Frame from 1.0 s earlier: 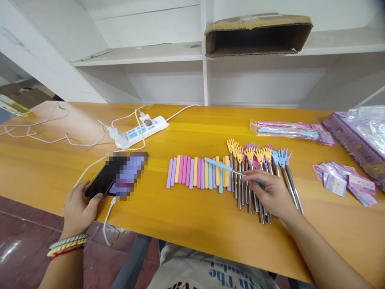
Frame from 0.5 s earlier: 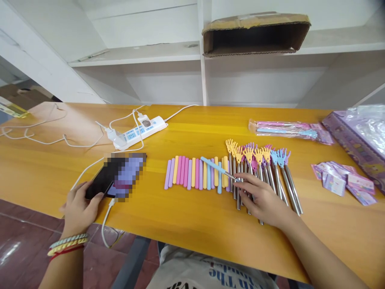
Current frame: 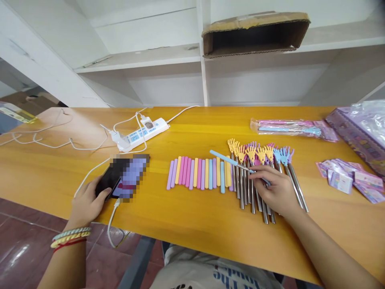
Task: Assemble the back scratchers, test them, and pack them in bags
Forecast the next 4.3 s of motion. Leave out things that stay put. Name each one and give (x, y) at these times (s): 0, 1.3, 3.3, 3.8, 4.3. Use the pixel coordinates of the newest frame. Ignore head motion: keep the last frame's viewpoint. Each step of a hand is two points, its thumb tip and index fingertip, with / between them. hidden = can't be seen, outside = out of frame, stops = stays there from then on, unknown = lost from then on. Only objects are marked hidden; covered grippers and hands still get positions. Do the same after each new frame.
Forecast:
blue back scratcher with metal shaft: (239, 165) (250, 159) (250, 160) (251, 160) (256, 158)
left hand: (108, 186)/(102, 177) (102, 194)/(105, 184) unknown
right hand: (257, 180)/(250, 180) (264, 175)/(261, 173) (264, 176)/(261, 174) (264, 175)/(261, 172) (269, 173)/(268, 170)

